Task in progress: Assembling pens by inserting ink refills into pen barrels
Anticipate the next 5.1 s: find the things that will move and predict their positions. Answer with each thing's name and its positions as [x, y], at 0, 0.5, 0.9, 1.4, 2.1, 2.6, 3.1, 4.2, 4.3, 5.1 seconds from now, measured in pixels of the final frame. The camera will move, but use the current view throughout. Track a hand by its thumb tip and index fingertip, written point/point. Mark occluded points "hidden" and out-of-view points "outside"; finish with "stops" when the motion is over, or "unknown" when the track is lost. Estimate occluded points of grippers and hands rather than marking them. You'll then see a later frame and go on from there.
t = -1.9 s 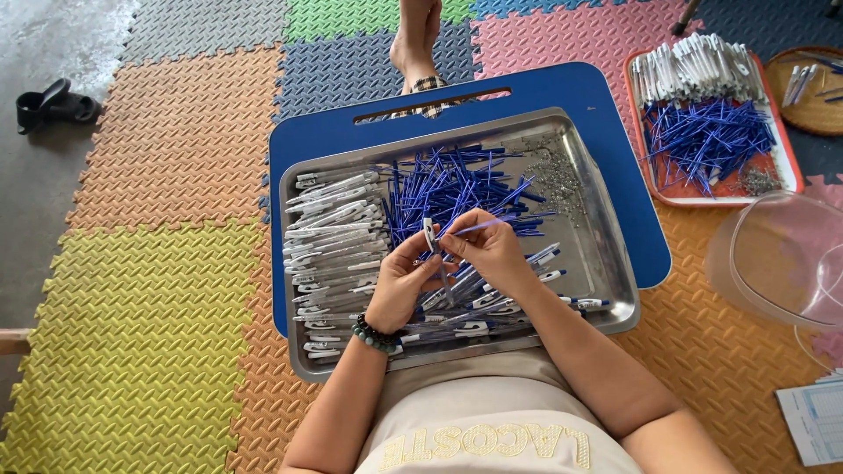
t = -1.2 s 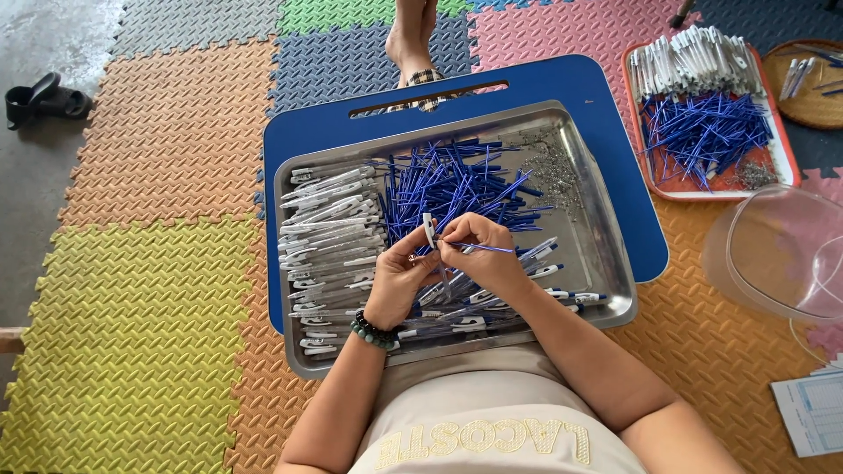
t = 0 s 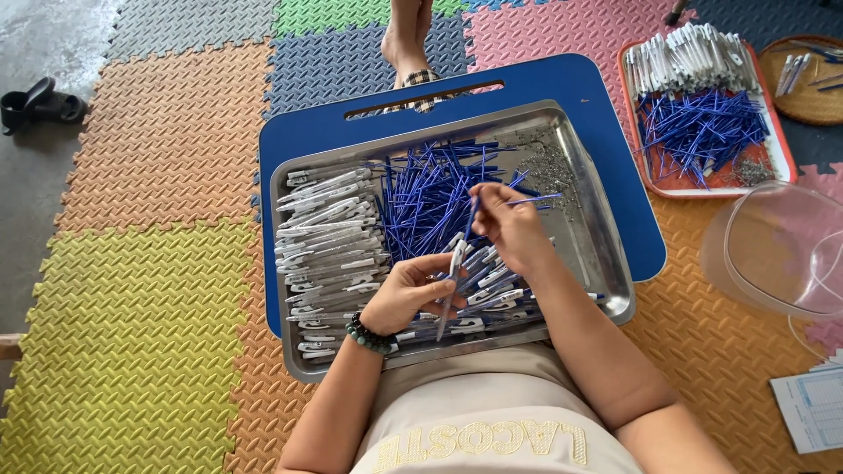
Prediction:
clear pen barrel with white clip: [450, 288] [440, 296] [431, 290] [436, 288] [376, 248] [317, 214] [320, 223] stops
clear pen barrel with white clip: hidden hidden hidden hidden hidden hidden hidden [472, 304] [471, 308] [455, 255]
blue ink refill: [524, 201] [505, 214] hidden hidden [497, 188] [554, 152] [542, 160] [546, 163] [563, 153] [543, 172]
left hand: [452, 284]/[457, 255] [442, 288]/[443, 239] [431, 276]/[432, 233] [437, 275]/[438, 232] [359, 224]/[364, 210] [302, 206]/[294, 205] [437, 248]/[437, 246] [425, 319]/[414, 309] [424, 315]/[413, 316] [428, 274]/[427, 262]
right hand: [486, 184]/[474, 189] [459, 218]/[463, 226] [450, 220]/[458, 200] [448, 230]/[443, 234] [485, 193]/[489, 192] [545, 159]/[545, 161] [534, 162]/[536, 163] [542, 162]/[541, 165] [576, 147]/[567, 150] [556, 163]/[548, 165]

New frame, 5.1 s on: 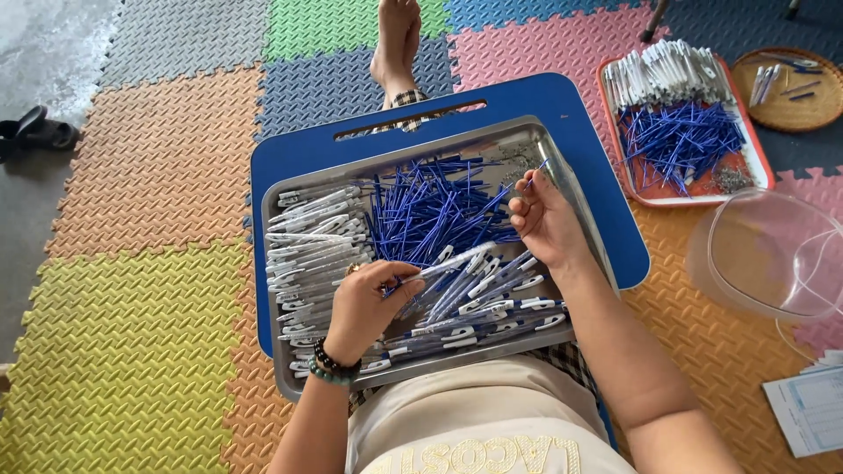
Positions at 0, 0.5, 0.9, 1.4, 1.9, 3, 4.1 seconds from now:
clear pen barrel with white clip: [445, 265] [426, 276] [425, 286] [425, 270] [434, 268] [431, 271] [442, 318]
blue ink refill: [529, 182] [527, 179] [486, 207] [479, 231] [475, 247] [486, 223] [503, 206]
left hand: [418, 285]/[417, 273] [404, 243]/[412, 230] [407, 256]/[414, 237] [414, 253]/[411, 225] [433, 268]/[421, 227] [429, 269]/[419, 227] [442, 314]/[457, 259]
right hand: [542, 172]/[534, 174] [520, 187]/[517, 181] [473, 223]/[472, 221] [441, 245]/[445, 240] [438, 258]/[446, 252] [458, 240]/[471, 209] [519, 187]/[508, 192]

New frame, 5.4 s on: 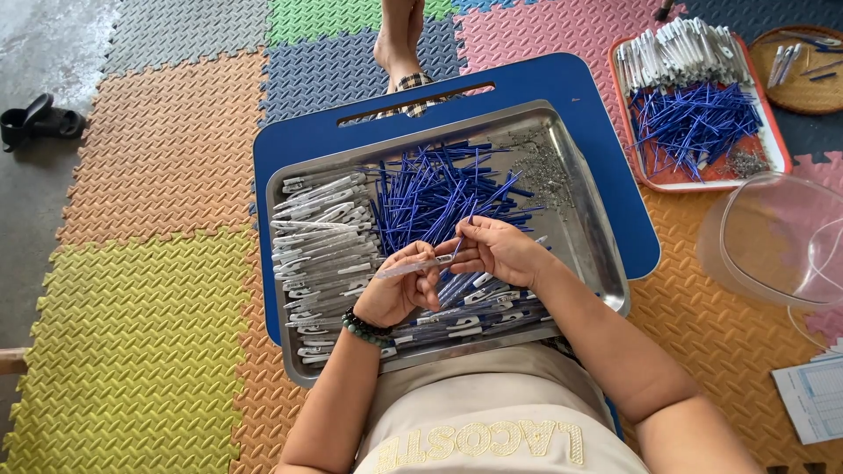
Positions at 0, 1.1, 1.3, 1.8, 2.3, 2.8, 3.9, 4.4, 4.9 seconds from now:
clear pen barrel with white clip: [414, 266] [312, 197] [316, 187] stops
clear pen barrel with white clip: hidden hidden hidden hidden [436, 249] [430, 241] [436, 249] [407, 240] [439, 267]
blue ink refill: [462, 234] [586, 162] [573, 163] [526, 176] [509, 200] [489, 219] [477, 243] [489, 227] [500, 211]
left hand: [419, 251]/[429, 252] [299, 209]/[287, 200] [377, 227]/[381, 222] [442, 271]/[434, 262] [433, 258]/[437, 230] [428, 244]/[428, 217] [435, 254]/[431, 224] [405, 240]/[405, 217] [439, 270]/[442, 243]
right hand: [468, 220]/[465, 231] [584, 157]/[571, 162] [572, 155]/[560, 163] [509, 181]/[499, 193] [482, 203]/[489, 201] [453, 233]/[462, 225] [443, 240]/[452, 236] [438, 260]/[453, 255] [450, 216]/[450, 224]

